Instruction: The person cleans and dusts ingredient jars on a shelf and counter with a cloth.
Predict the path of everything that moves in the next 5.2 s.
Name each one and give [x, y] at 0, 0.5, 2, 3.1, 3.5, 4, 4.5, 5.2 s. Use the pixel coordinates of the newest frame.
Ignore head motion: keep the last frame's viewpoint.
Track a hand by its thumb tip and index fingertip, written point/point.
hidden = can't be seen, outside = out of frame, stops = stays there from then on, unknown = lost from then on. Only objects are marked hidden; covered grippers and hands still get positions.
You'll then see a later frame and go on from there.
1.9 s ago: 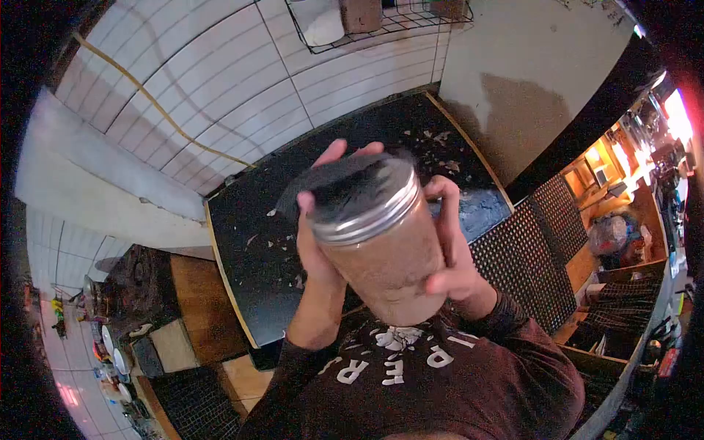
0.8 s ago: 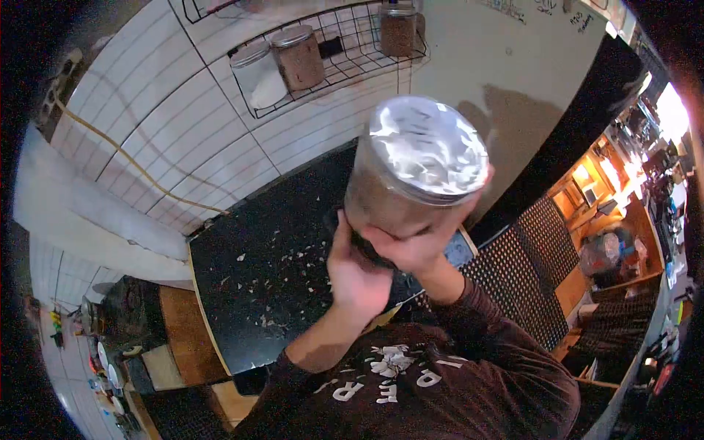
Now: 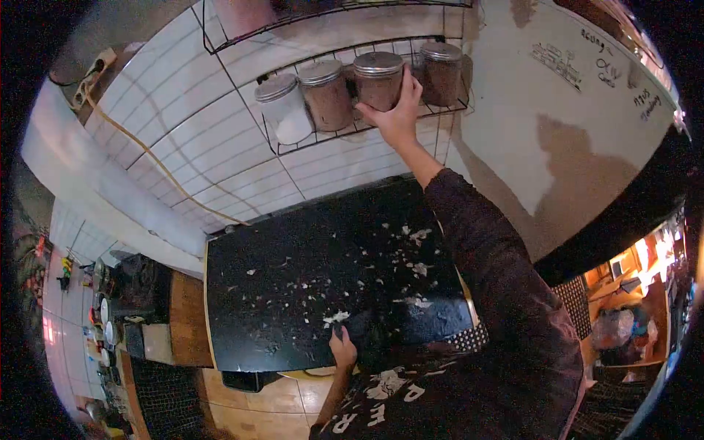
glass jar of light brown powder with metal lid: [378, 81] [369, 80] hidden hidden hidden hidden hidden [370, 97]
dark grey cleaning cloth: [366, 335] [370, 337] [351, 343] [403, 329] [454, 320] [472, 329] [497, 317] [502, 319]
left hand: [344, 326]/[342, 329] [350, 329]/[338, 324] [318, 328]/[326, 315] [391, 313]/[400, 309] [444, 306]/[450, 306] [466, 314]/[457, 313] [488, 316]/[481, 308] [502, 323]/[492, 310]
right hand: [357, 107]/[411, 67] [357, 106]/[399, 68] [403, 317]/[378, 318] [408, 335]/[426, 321] [450, 337]/[462, 315] [478, 329]/[478, 318] [504, 312]/[504, 302] [507, 319]/[508, 306]

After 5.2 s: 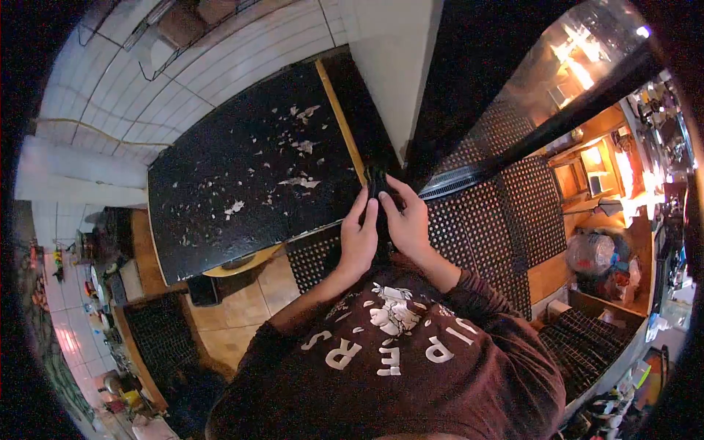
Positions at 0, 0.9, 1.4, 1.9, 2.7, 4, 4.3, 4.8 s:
dark grey cleaning cloth: [377, 196] [369, 188] [331, 214] [274, 201] [223, 129] [300, 164] [298, 172] [251, 177]
glass jar of dark brown powder with lid marked 'Coklat': hidden outside outside outside outside [261, 117] [280, 172] [290, 163]
left hand: [373, 201]/[367, 184] [349, 201]/[374, 189] [334, 218]/[338, 193] [261, 175]/[260, 155] [315, 3]/outside [270, 128]/[231, 104] [285, 183]/[250, 159] [286, 177]/[274, 159]
right hand: [383, 196]/[387, 179] [366, 212]/[383, 175] [346, 230]/[342, 206] [298, 224]/[305, 215] [284, 129]/[218, 111] [334, 178]/[297, 144] [317, 159]/[291, 140] [248, 212]/[242, 174]

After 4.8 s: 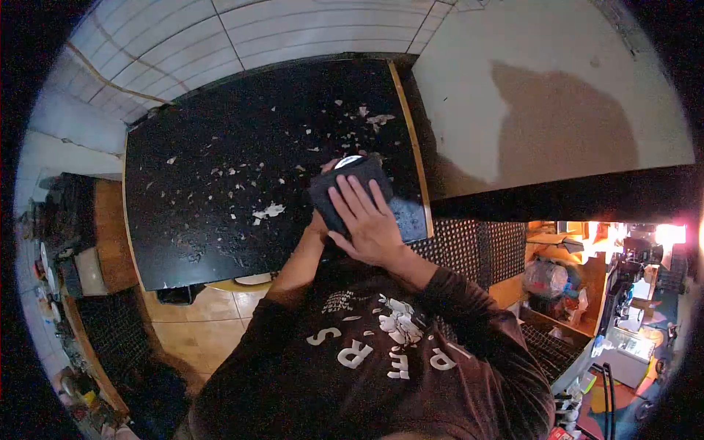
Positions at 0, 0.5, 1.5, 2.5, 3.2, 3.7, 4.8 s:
dark grey cleaning cloth: [348, 194] [340, 159] [349, 186] [369, 210] [349, 221] [398, 251] [335, 218]
glass jar of dark brown powder with lid marked 'Coklat': [349, 172] hidden hidden [366, 234] [358, 229] [353, 226] [319, 216]
left hand: [358, 192]/[334, 163] [365, 185]/[351, 162] [371, 196]/[359, 172] [344, 222]/[347, 194] [344, 229]/[319, 203] [365, 230]/[325, 204] [313, 211]/[321, 186]
right hand: [332, 235]/[336, 187] [317, 126]/[342, 123] [361, 209]/[339, 186] [369, 237]/[367, 195] [342, 254]/[324, 214] [417, 235]/[406, 237] [351, 250]/[322, 220]

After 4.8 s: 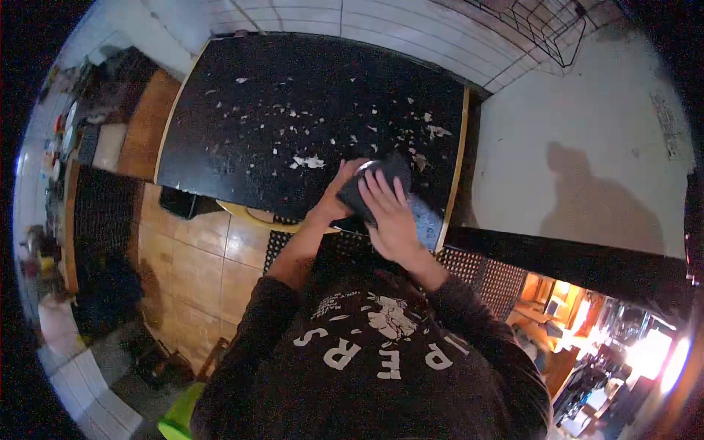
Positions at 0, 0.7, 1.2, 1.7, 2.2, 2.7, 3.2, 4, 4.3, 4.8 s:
dark grey cleaning cloth: [374, 187] [367, 144] [357, 155] [417, 198] [395, 214] [360, 203] [365, 225] [366, 190] [356, 177] [360, 190]
glass jar of dark brown powder with lid marked 'Coklat': [364, 176] [350, 169] [342, 167] [348, 164] [360, 164] [360, 164] [360, 164] hidden hidden hidden
left hand: [355, 175]/[368, 160] [356, 203]/[362, 153] [358, 201]/[371, 165] [360, 204]/[369, 151] [359, 203]/[343, 149] [324, 194]/[330, 182] [331, 203]/[332, 198] [370, 191]/[357, 156] [357, 189]/[351, 160] [342, 171]/[347, 154]
right hand: [373, 222]/[363, 183] [367, 147]/[375, 130] [357, 180]/[353, 141] [445, 199]/[438, 184] [419, 213]/[411, 204] [388, 192]/[378, 180] [370, 231]/[360, 206] [391, 217]/[361, 185] [360, 216]/[338, 175] [359, 234]/[344, 182]

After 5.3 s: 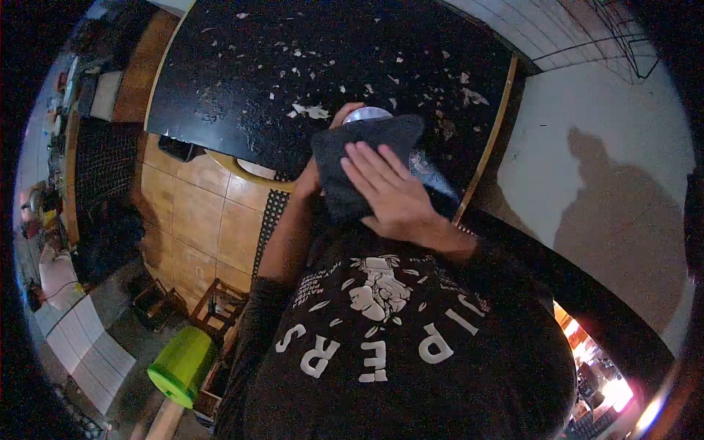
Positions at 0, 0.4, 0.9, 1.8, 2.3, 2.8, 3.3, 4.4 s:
dark grey cleaning cloth: [365, 163] [358, 127] [364, 104] [351, 109] [350, 107] [338, 122] [329, 134] [333, 97]
glass jar of dark brown powder with lid marked 'Coklat': [367, 121] [363, 132] [358, 143] [347, 139] [344, 138] hidden hidden [351, 129]
left hand: [350, 157]/[363, 105] [354, 153]/[361, 126] [379, 169]/[361, 111] [366, 163]/[363, 126] [366, 160]/[362, 128] [370, 151]/[362, 117] [369, 151]/[359, 118] [375, 152]/[365, 112]
right hand: [362, 219]/[347, 159] [313, 178]/[305, 135] [373, 129]/[378, 87] [341, 144]/[335, 116] [338, 130]/[338, 109] [338, 134]/[335, 114] [340, 148]/[327, 126] [340, 108]/[339, 85]

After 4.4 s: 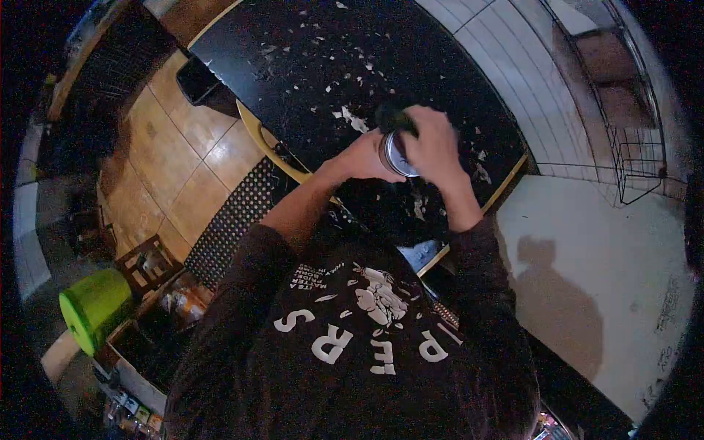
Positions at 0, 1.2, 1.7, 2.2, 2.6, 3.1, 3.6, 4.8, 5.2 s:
dark grey cleaning cloth: [398, 121] [408, 154] [416, 159] [387, 117] [446, 119] [432, 152] [443, 149] [413, 103] [443, 132]
glass jar of dark brown powder with lid marked 'Coklat': [400, 154] hidden [405, 139] [394, 157] [410, 147] [403, 144] [403, 144] [404, 153] [394, 151]
left hand: [399, 182]/[406, 146] [398, 171]/[403, 132] [408, 173]/[413, 124] [392, 176]/[397, 136] [407, 179]/[404, 120] [399, 175]/[398, 121] [404, 176]/[399, 119] [409, 181]/[409, 125] [399, 174]/[407, 135]
right hand: [400, 133]/[407, 114] [412, 204]/[401, 188] [420, 201]/[403, 168] [378, 118]/[399, 130] [444, 131]/[449, 146] [394, 180]/[400, 167] [418, 166]/[452, 143] [414, 98]/[424, 96] [420, 139]/[423, 120]

